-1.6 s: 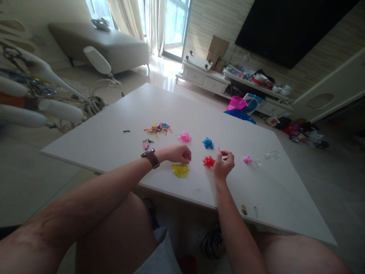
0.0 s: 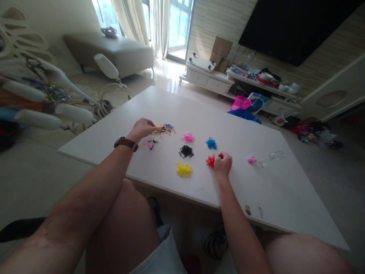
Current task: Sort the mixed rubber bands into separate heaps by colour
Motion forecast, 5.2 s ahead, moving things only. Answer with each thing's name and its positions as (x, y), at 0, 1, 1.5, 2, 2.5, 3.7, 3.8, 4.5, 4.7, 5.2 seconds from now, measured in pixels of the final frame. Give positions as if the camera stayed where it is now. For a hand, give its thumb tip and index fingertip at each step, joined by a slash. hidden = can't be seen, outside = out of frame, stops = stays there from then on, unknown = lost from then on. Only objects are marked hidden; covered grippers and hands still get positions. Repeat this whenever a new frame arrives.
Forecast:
black rubber band: hidden (155, 138) (156, 136) (156, 136) (156, 133) (187, 146) (187, 147) (188, 160) hidden hidden
left hand: (158, 132)/(156, 131) (154, 141)/(154, 140) (156, 139)/(156, 139) (156, 138)/(155, 138) (157, 137)/(155, 136) (186, 147)/(187, 147) (186, 148)/(186, 147) (186, 165)/(189, 163) (184, 153)/(185, 153) (165, 132)/(163, 132)
right hand: (218, 157)/(218, 160) (218, 156)/(217, 159) (217, 157)/(217, 158) (217, 156)/(217, 158) (217, 156)/(216, 158) (208, 156)/(206, 158) stops

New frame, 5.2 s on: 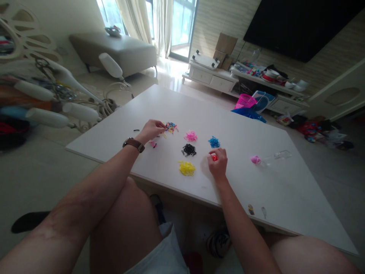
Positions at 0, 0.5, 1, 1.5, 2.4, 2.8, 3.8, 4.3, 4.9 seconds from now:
left hand: (168, 131)/(166, 130) (172, 138)/(175, 137) (182, 141)/(184, 142) (195, 152)/(196, 153) (196, 152)/(197, 152) (195, 150)/(195, 150) (198, 153)/(199, 154) stops
right hand: (211, 154)/(210, 156) (212, 154)/(210, 156) (210, 154)/(209, 156) (204, 154)/(202, 151) (204, 154)/(202, 156) (206, 153)/(204, 156) (203, 155)/(203, 150) (203, 154)/(202, 156) (204, 154)/(203, 156)

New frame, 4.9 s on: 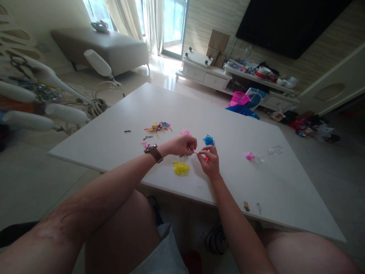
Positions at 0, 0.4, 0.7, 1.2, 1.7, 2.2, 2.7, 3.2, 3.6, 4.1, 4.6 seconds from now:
red rubber band: (196, 152) (194, 151) (194, 151) (195, 148) (218, 150) hidden hidden hidden hidden hidden hidden
black rubber band: (149, 137) (149, 137) (149, 137) (149, 137) (149, 137) (149, 137) (149, 137) (152, 136) (160, 136) (184, 156) (187, 161)
left hand: (191, 153)/(194, 151) (189, 150)/(188, 148) (190, 151)/(190, 150) (189, 149)/(188, 147) (177, 134)/(176, 134) (154, 121)/(153, 123) (151, 130)/(149, 129) (155, 138)/(153, 137) (159, 138)/(161, 136) (182, 157)/(183, 155) (185, 162)/(188, 160)
right hand: (199, 153)/(197, 156) (200, 152)/(199, 155) (199, 153)/(197, 154) (202, 151)/(200, 153) (221, 153)/(219, 154) (218, 155)/(217, 157) stops

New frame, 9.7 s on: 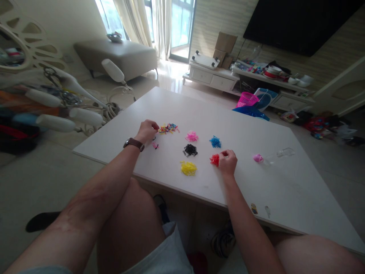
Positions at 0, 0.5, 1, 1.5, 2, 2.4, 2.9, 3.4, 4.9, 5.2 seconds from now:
pink rubber band: hidden hidden hidden (197, 140) (205, 148) (206, 151) (206, 150) (224, 150) hidden hidden
left hand: (158, 132)/(159, 130) (172, 131)/(172, 130) (187, 135)/(188, 134) (196, 141)/(198, 140) (204, 150)/(206, 146) (203, 150)/(205, 149) (205, 153)/(207, 150) (196, 143)/(196, 140) (189, 140)/(189, 138) (187, 144)/(188, 142)
right hand: (222, 155)/(222, 157) (222, 155)/(221, 156) (222, 155)/(221, 157) (217, 155)/(215, 156) (208, 152)/(207, 151) (206, 153)/(205, 151) (206, 153)/(205, 152) (227, 153)/(226, 154) (222, 155)/(222, 158) (222, 156)/(221, 158)

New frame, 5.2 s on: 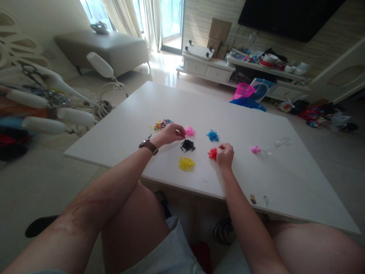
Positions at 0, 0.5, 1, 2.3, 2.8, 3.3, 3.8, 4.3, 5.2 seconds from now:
black rubber band: (153, 144) (153, 144) (153, 144) (154, 140) (155, 137) (156, 135) (158, 135) (178, 138) (199, 147)
left hand: (184, 139)/(184, 137) (186, 143)/(188, 140) (156, 136)/(155, 132) (154, 140)/(153, 140) (157, 138)/(157, 137) (158, 134)/(158, 136) (161, 137)/(157, 137) (178, 139)/(177, 138) (196, 148)/(198, 146)
right hand: (220, 150)/(219, 152) (220, 151)/(219, 151) (220, 150)/(218, 150) (219, 149)/(218, 151) (219, 149)/(218, 151) (219, 149)/(218, 151) (219, 149)/(217, 151) (216, 149)/(214, 149) (200, 149)/(198, 149)

